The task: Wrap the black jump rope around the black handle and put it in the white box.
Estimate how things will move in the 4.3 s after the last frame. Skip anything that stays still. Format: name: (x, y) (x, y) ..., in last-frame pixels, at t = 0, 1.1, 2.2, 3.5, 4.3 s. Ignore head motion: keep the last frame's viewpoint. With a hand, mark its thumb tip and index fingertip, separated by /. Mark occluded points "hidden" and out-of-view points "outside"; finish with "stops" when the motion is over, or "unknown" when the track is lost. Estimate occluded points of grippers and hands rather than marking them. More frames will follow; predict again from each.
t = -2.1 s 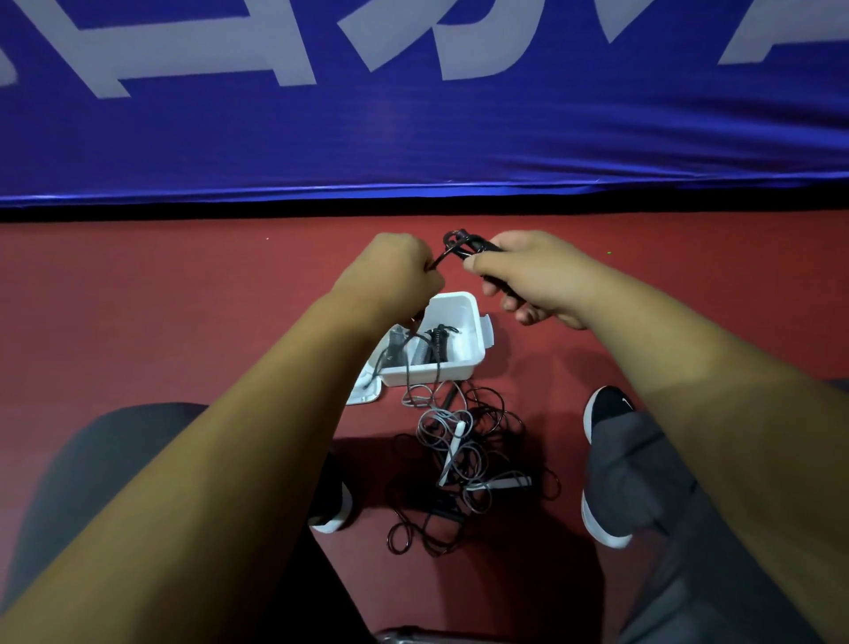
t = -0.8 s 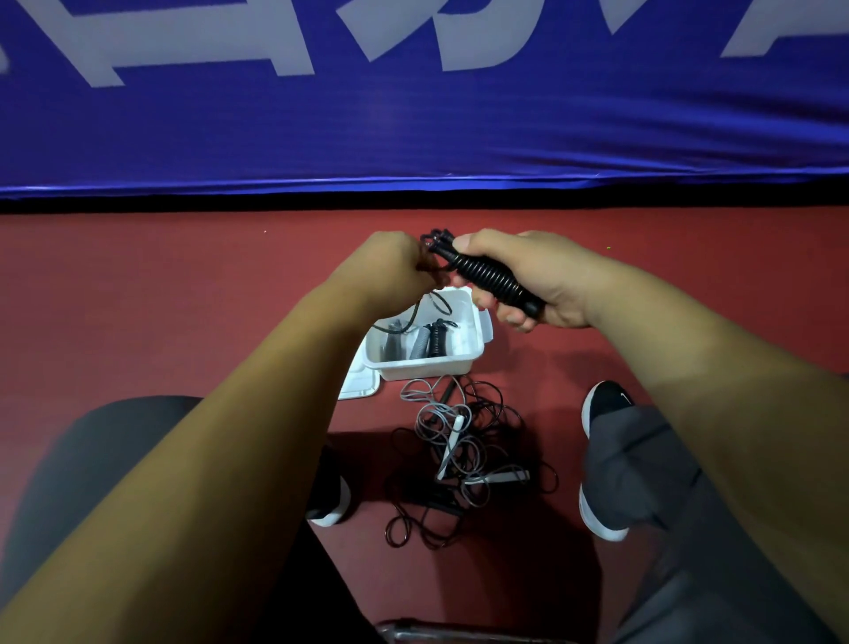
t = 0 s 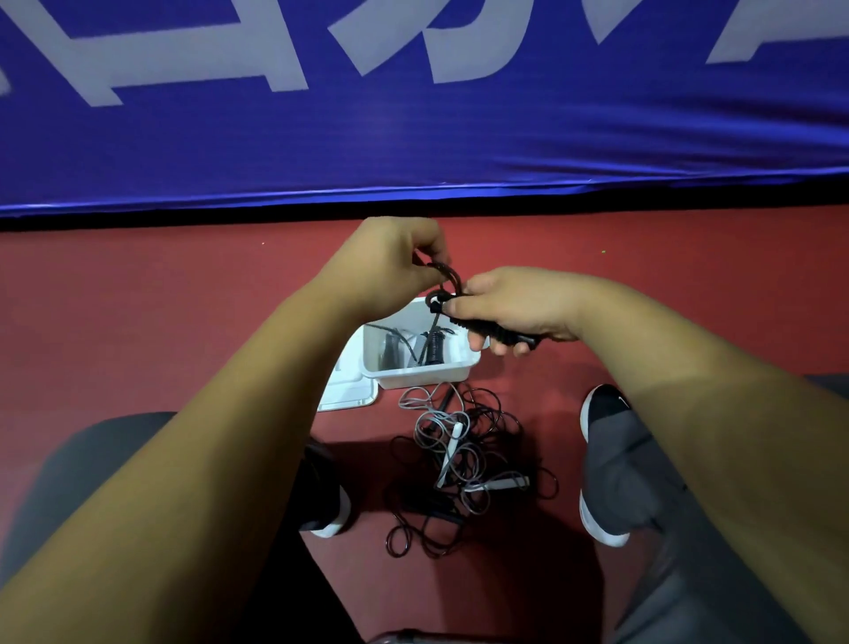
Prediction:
black jump rope with black handles: (486, 325) (487, 270) (477, 325) (481, 278) (487, 277)
left hand: (439, 277)/(439, 270) (433, 213)/(440, 259) (418, 279)/(440, 280) (437, 250)/(430, 280) (443, 296)/(441, 289)
right hand: (446, 306)/(458, 322) (465, 218)/(462, 253) (430, 303)/(421, 349) (457, 223)/(451, 251) (446, 229)/(448, 276)

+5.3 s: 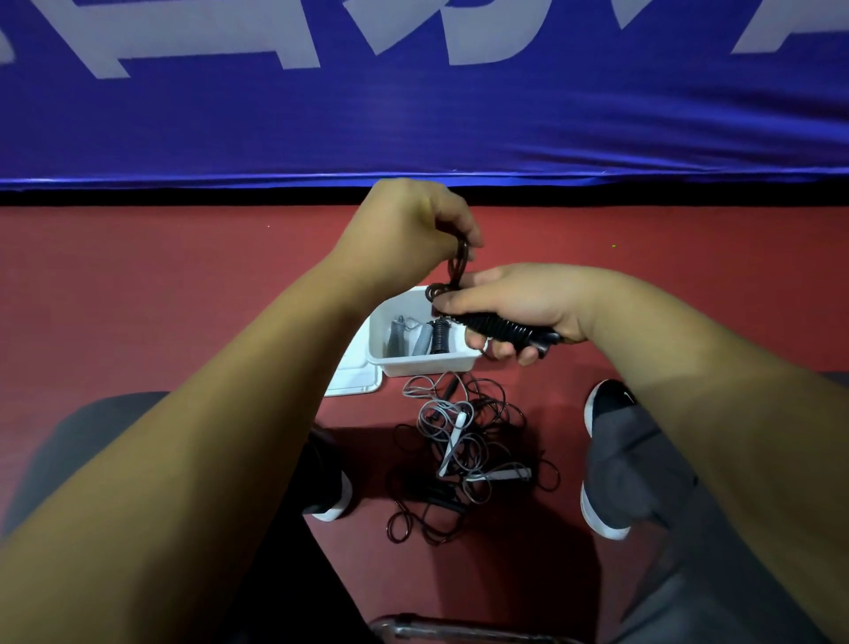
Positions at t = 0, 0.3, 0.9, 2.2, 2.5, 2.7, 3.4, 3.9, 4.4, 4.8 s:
black jump rope with black handles: (494, 325) (509, 301) (499, 273) (485, 307) (481, 332) (484, 321) (487, 284) (499, 272) (481, 243) (469, 258)
left hand: (458, 250)/(478, 240) (434, 263)/(467, 252) (456, 264)/(451, 265) (428, 273)/(448, 276) (449, 274)/(469, 262) (450, 256)/(467, 253) (444, 267)/(434, 262) (449, 254)/(440, 256) (428, 269)/(433, 285) (423, 271)/(430, 265)
right hand: (435, 301)/(442, 313) (468, 267)/(470, 274) (473, 201)/(468, 247) (450, 266)/(440, 328) (439, 301)/(458, 367) (439, 292)/(447, 313) (462, 218)/(453, 251) (481, 209)/(477, 242) (457, 232)/(473, 245) (441, 254)/(464, 264)

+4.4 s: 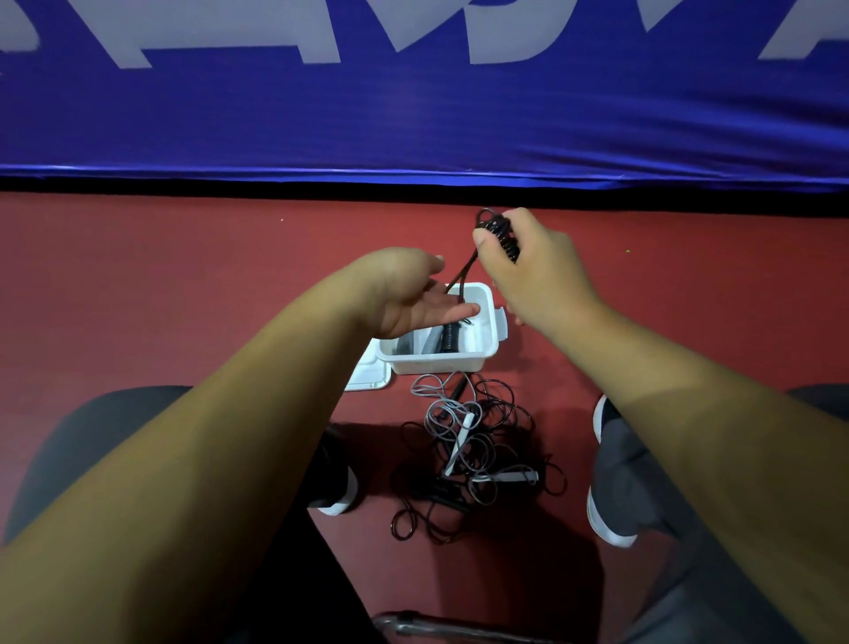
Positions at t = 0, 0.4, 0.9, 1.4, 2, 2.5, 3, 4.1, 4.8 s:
black jump rope with black handles: (501, 243) (489, 258) (501, 276) (505, 283) (501, 287) (497, 284) (498, 282) (503, 314) (479, 293)
left hand: (446, 267)/(451, 283) (440, 269)/(448, 263) (451, 248)/(468, 222) (457, 242)/(468, 230) (464, 230)/(472, 242) (462, 231)/(471, 249) (467, 248)/(472, 242) (443, 235)/(449, 228) (475, 309)/(464, 311)
right hand: (479, 231)/(494, 245) (462, 253)/(484, 263) (491, 222)/(476, 258) (496, 231)/(483, 279) (486, 239)/(483, 288) (489, 240)/(484, 285) (493, 245)/(485, 277) (484, 313)/(488, 308) (452, 285)/(469, 290)

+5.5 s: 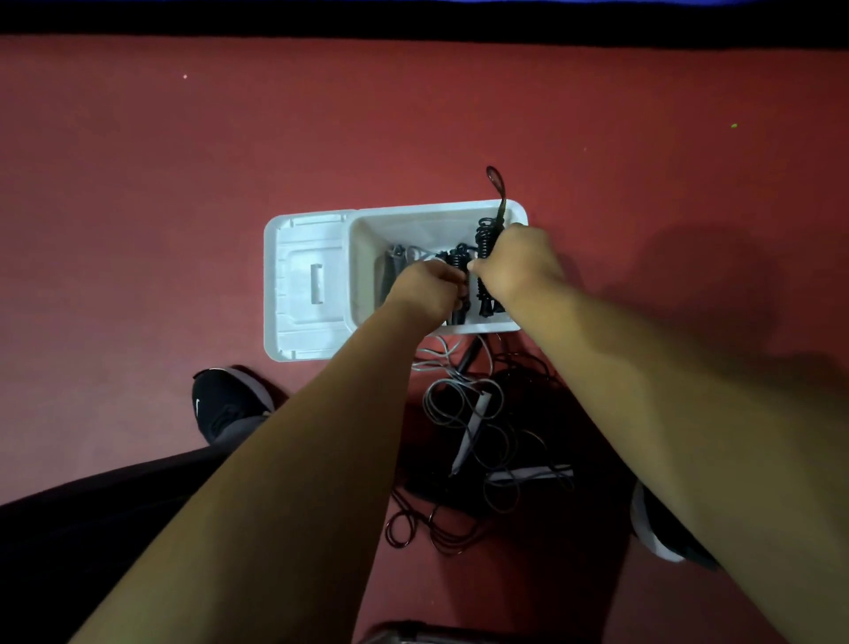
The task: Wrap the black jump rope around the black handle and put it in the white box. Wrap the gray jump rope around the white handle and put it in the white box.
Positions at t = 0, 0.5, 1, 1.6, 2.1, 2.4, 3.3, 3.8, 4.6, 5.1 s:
black jump rope with black handles: (488, 266) (491, 284) stops
gray jump rope with white handles: (474, 422) (474, 422) (474, 422) (473, 422) (492, 472) (561, 568) (612, 347) (660, 361) (685, 362) (582, 373)
left hand: (444, 295)/(465, 289) (416, 293)/(437, 298) (428, 422)/(444, 387) (476, 384)/(464, 392) (532, 324)/(549, 355) unknown
right hand: (480, 262)/(503, 248) (520, 276)/(521, 296) (511, 365)/(510, 387) (536, 395)/(501, 360) (590, 461)/(512, 409) unknown

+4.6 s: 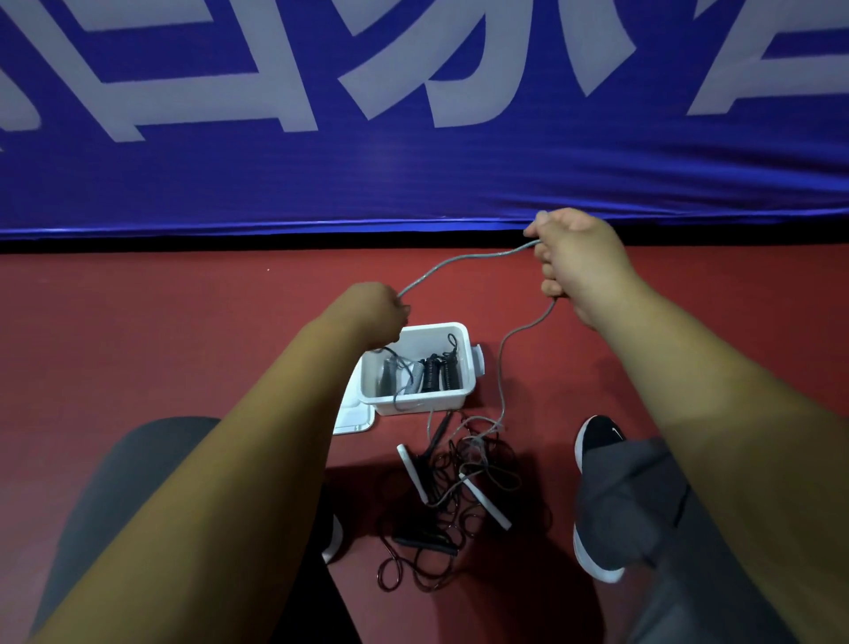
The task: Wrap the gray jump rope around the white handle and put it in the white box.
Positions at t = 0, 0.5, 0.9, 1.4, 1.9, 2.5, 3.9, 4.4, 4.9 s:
gray jump rope with white handles: (497, 352) (457, 358) (446, 340) (469, 322) (466, 338) (429, 352) (486, 350) (440, 331) (440, 345)
left hand: (404, 311)/(395, 331) (435, 249)/(438, 289) (390, 290)/(380, 263) (482, 365)/(485, 342) (474, 302)/(479, 323) (380, 244)/(379, 235) (453, 264)/(456, 275) (333, 218)/(340, 211) (387, 285)/(381, 284)
right hand: (541, 219)/(529, 233) (458, 373)/(455, 315) (444, 324)/(443, 325) (488, 240)/(484, 236) (543, 225)/(506, 268) (422, 376)/(414, 375) (497, 290)/(477, 301) (432, 352)/(437, 372) (434, 318)/(426, 329)

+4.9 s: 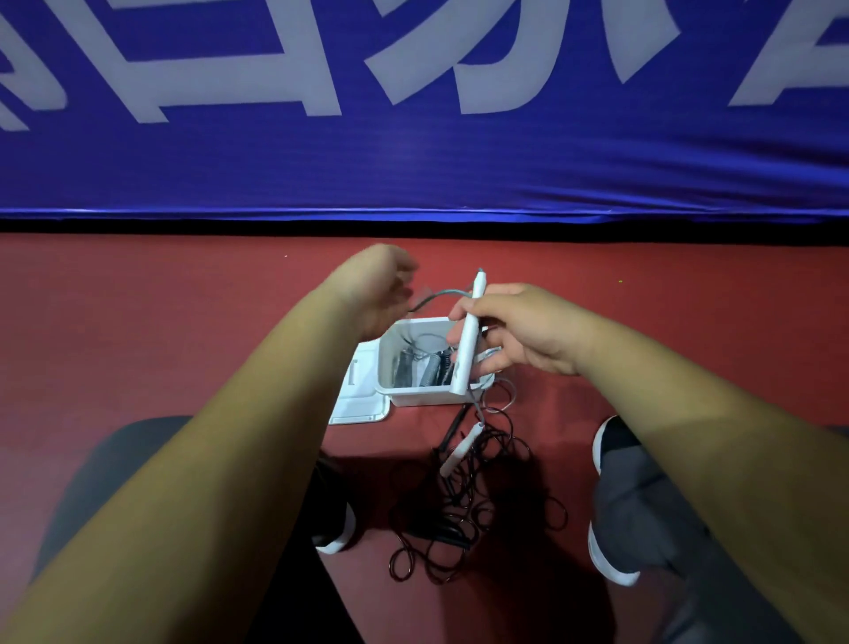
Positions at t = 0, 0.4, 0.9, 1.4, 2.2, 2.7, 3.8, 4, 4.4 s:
gray jump rope with white handles: (468, 339) (509, 312) (505, 349) (503, 343) (487, 282) (499, 248) (491, 267) (488, 269) (513, 231)
left hand: (414, 275)/(409, 273) (460, 357)/(486, 332) (475, 334)/(484, 348) (449, 288)/(457, 309) (448, 263)/(461, 272) (455, 216)/(479, 224) (465, 239)/(469, 225) (460, 240)/(463, 229) (443, 241)/(456, 251)
right hand: (463, 310)/(454, 322) (502, 271)/(473, 269) (526, 287)/(521, 294) (463, 297)/(466, 327) (489, 313)/(504, 305) (476, 265)/(487, 281) (463, 297)/(459, 289) (459, 302)/(457, 293) (481, 267)/(467, 253)

